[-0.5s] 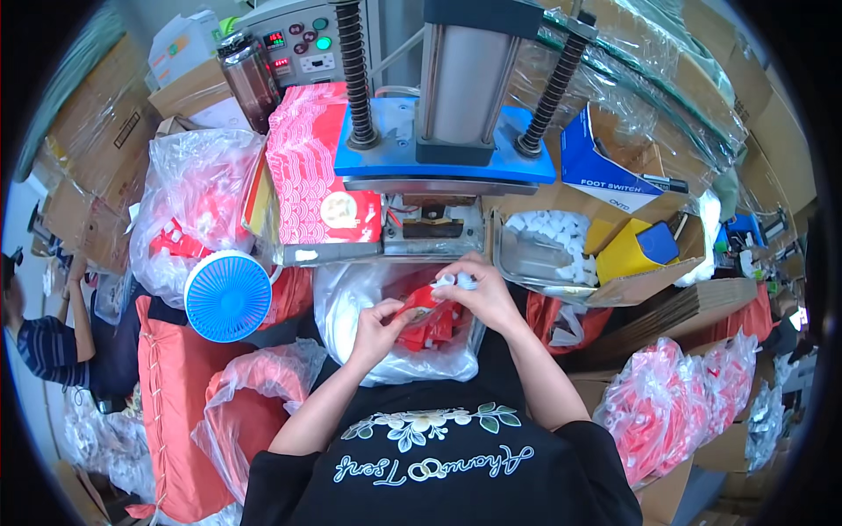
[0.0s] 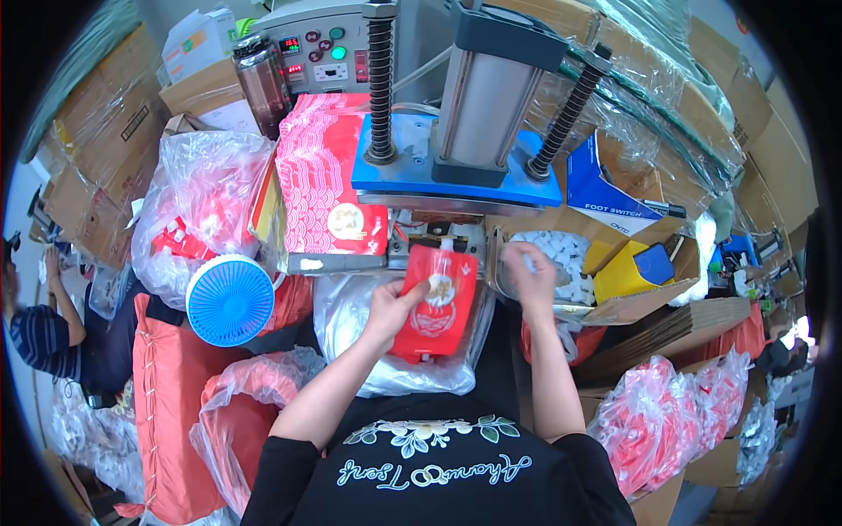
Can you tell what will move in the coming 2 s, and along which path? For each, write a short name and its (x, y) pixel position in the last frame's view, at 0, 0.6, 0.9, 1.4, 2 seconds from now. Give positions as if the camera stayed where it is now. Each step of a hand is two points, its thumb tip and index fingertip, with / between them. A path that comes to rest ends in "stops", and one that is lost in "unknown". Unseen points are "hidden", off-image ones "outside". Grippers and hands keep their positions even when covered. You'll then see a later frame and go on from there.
red printed pouch: (435, 301) (437, 281) (437, 281) hidden hidden
red printed pouch: (353, 197) (360, 237) (337, 252) (419, 335) (442, 286)
left hand: (429, 285)/(429, 290) (352, 257)/(345, 227) (332, 271)/(333, 264) (398, 326)/(396, 326) (429, 261)/(432, 266)
right hand: (508, 255)/(506, 250) (534, 248)/(525, 237) (526, 254)/(523, 248) (439, 309)/(435, 293) (552, 263)/(550, 247)

